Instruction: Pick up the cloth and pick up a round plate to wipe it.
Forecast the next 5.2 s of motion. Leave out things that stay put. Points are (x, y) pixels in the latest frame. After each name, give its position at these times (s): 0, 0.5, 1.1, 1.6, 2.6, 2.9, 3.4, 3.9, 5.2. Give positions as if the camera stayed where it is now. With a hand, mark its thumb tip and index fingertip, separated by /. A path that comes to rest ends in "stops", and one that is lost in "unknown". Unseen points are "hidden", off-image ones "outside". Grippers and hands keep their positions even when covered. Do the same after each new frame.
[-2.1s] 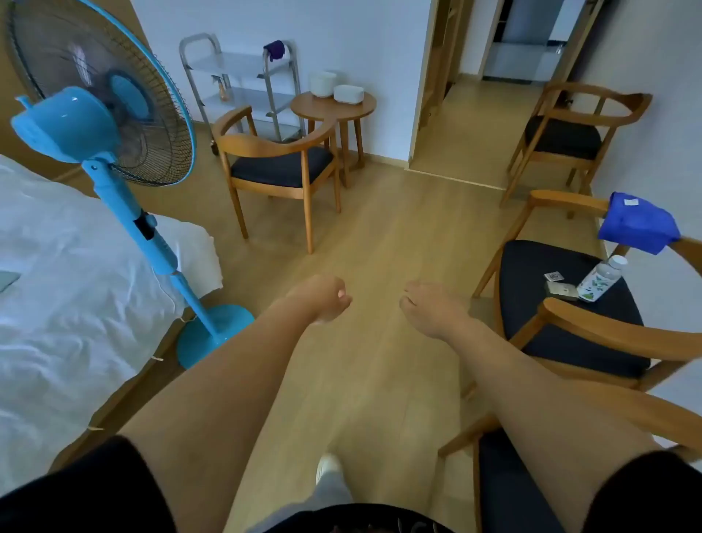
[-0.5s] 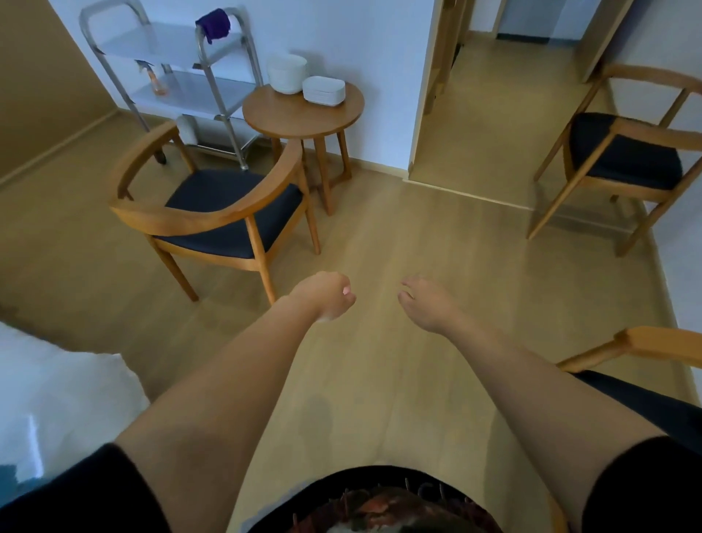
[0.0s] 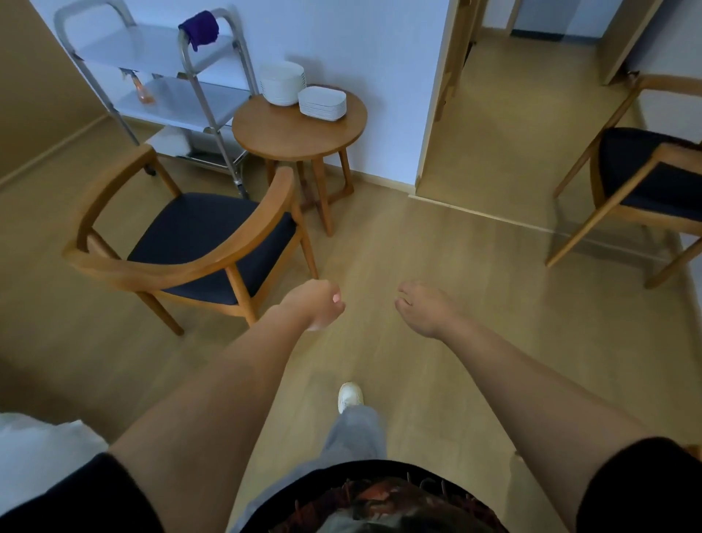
purple cloth: (200, 29) (200, 29) (200, 29) (200, 29) (200, 29) (200, 29) (200, 29) (198, 27) (244, 60)
left hand: (341, 297)/(337, 300) (317, 185)/(314, 194) (316, 130)/(314, 140) (294, 109)/(292, 120) (246, 98)/(247, 110) (236, 85)/(237, 96) (200, 55)/(202, 62) (196, 34)/(195, 39) (230, 27)/(232, 34)
right hand: (398, 296)/(403, 291) (366, 182)/(370, 188) (351, 116)/(356, 125) (328, 98)/(333, 107) (268, 85)/(268, 92) (255, 72)/(254, 80) (213, 58)/(216, 65) (208, 40)/(211, 45) (238, 29)/(262, 45)

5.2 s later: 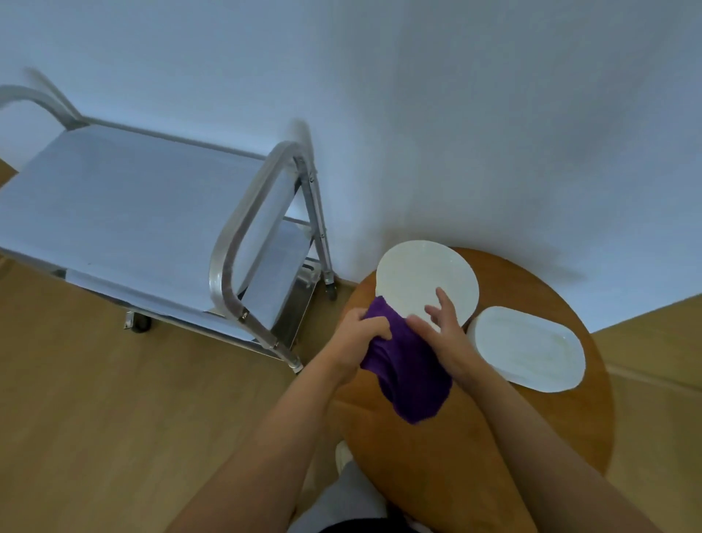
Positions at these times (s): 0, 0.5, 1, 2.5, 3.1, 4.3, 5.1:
purple cloth: (406, 363) (443, 430) (447, 472) (449, 416) (466, 425) (494, 477) (434, 453)
round white plate: (428, 281) (428, 281) (428, 281) (426, 285) (443, 336) (444, 489) (457, 485)
left hand: (398, 338)/(392, 335) (457, 411)/(458, 397) (455, 471)/(464, 460) (399, 311)/(401, 310) (405, 370)/(408, 364) (408, 479)/(417, 476) (395, 475)/(420, 477)
right hand: (400, 307)/(428, 285) (440, 412)/(440, 404) (451, 504)/(472, 466) (455, 405)/(462, 399) (496, 430)/(485, 413) (450, 520)/(490, 467) (396, 504)/(394, 457)

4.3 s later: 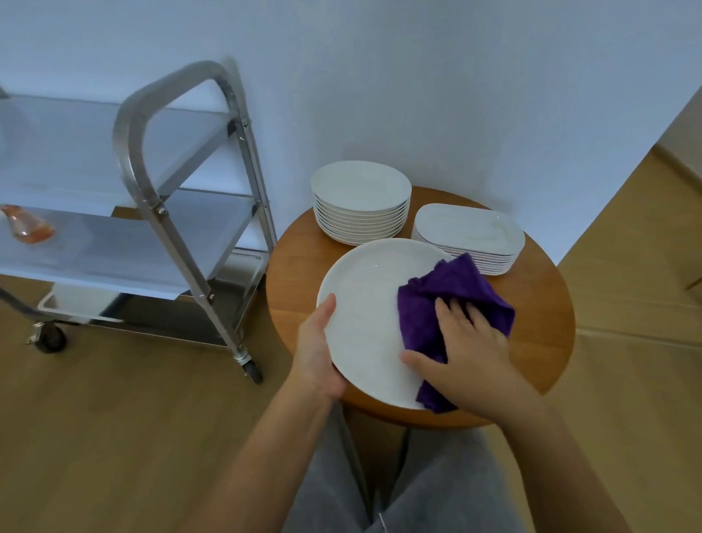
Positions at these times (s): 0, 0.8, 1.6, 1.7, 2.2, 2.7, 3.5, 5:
purple cloth: (450, 319) (383, 305) (437, 368) (413, 381) (424, 284) (467, 303) (466, 321) (445, 348)
round white plate: (393, 322) (405, 303) (400, 350) (428, 362) (417, 353) (400, 317) (402, 287) (408, 284)
left hand: (344, 290)/(356, 288) (326, 274)/(356, 274) (347, 278)/(378, 282) (369, 285)/(407, 301) (354, 273)/(382, 272) (327, 261)/(346, 257) (340, 229)/(359, 231) (346, 273)/(356, 270)
right hand: (401, 338)/(438, 284) (331, 313)/(328, 275) (413, 428)/(385, 386) (391, 428)/(357, 390) (369, 286)/(387, 215) (434, 265)/(444, 257) (458, 279)/(473, 270) (430, 318)/(448, 312)

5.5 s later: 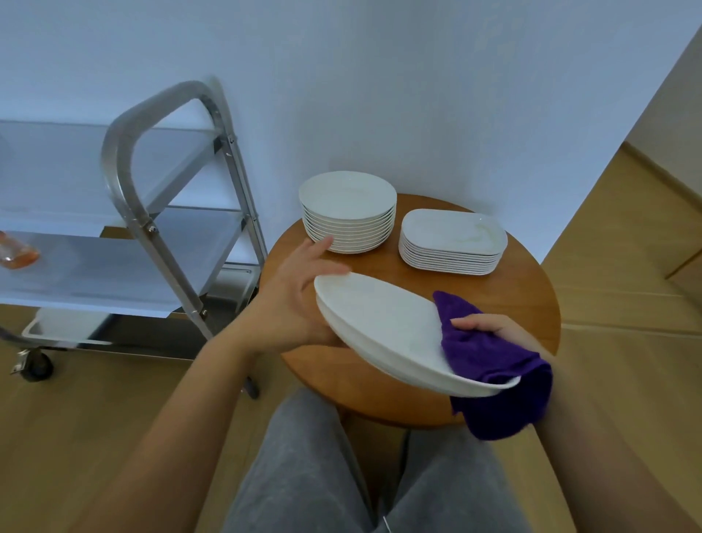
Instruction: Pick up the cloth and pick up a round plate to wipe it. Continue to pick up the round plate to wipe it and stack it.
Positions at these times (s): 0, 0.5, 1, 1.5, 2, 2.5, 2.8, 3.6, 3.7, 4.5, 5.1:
purple cloth: (453, 349) (471, 351) (449, 287) (404, 308) (442, 306) (444, 372) (457, 380) (370, 353) (385, 363) (402, 313) (399, 294)
round white plate: (394, 292) (391, 297) (412, 300) (392, 286) (405, 279) (397, 289) (395, 295) (367, 322) (362, 329) (340, 318) (341, 330)

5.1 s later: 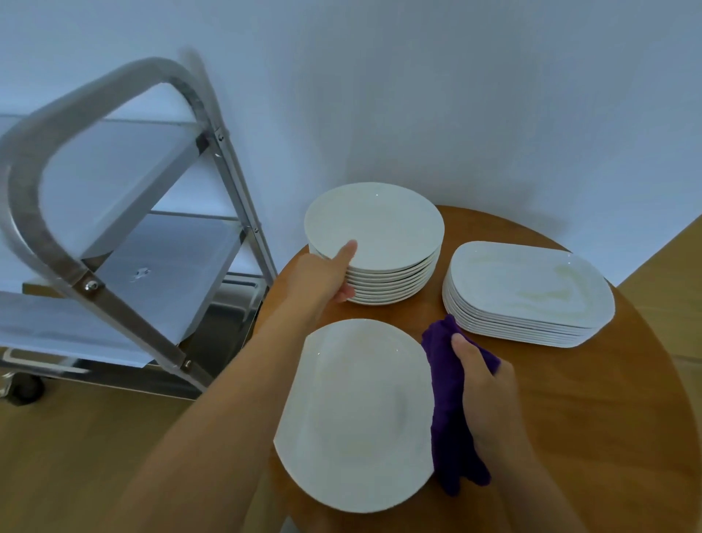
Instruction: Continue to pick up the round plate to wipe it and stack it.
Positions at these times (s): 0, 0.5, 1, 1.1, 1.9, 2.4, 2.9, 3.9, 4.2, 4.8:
purple cloth: (452, 404) (473, 412) (477, 421) (490, 461) outside (555, 530) outside outside outside outside
round white plate: (374, 225) (375, 221) (406, 258) (442, 308) outside outside outside outside outside outside
left hand: (349, 238)/(344, 265) (332, 246)/(338, 260) (334, 299)/(344, 307) (351, 336)/(364, 353) (349, 492)/(374, 465) (335, 512)/(355, 457) outside outside outside/(413, 500) outside/(366, 474)
right hand: (450, 334)/(446, 349) (470, 340)/(479, 358) (516, 328)/(489, 356) (499, 357)/(497, 360) outside outside/(534, 436) outside outside/(561, 448) outside/(395, 479) outside/(592, 518)

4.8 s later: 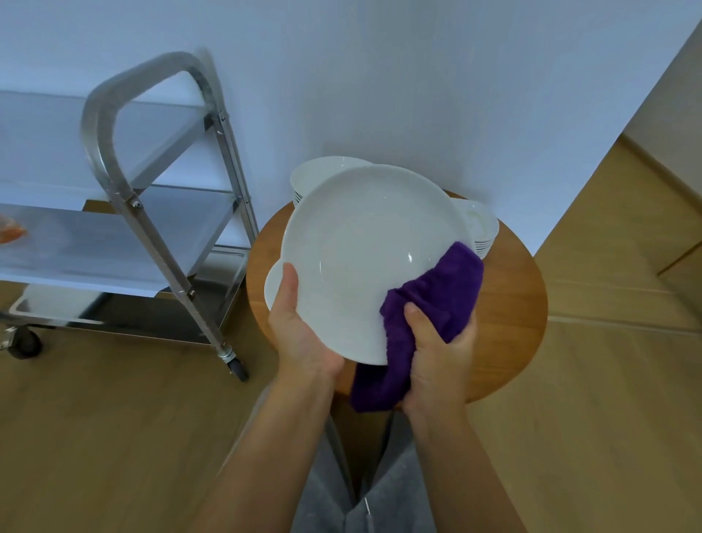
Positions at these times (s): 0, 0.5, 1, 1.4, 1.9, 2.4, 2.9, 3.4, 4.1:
purple cloth: (422, 319) (439, 324) (446, 323) (417, 336) (430, 337) (456, 341) (458, 344) (460, 348) (394, 276)
round white plate: (377, 265) (365, 288) (385, 279) (385, 278) (390, 284) (382, 328) (384, 308) (385, 287) (396, 260)
left hand: (298, 263)/(324, 247) (300, 235)/(321, 231) (302, 267)/(319, 263) (310, 277)/(312, 276) (301, 265)/(304, 271) (317, 258)/(328, 270) unknown
right hand: (399, 304)/(442, 288) (418, 293)/(423, 283) (433, 291)/(440, 281) (411, 308)/(417, 300) (425, 308)/(432, 303) (435, 310)/(438, 301) unknown

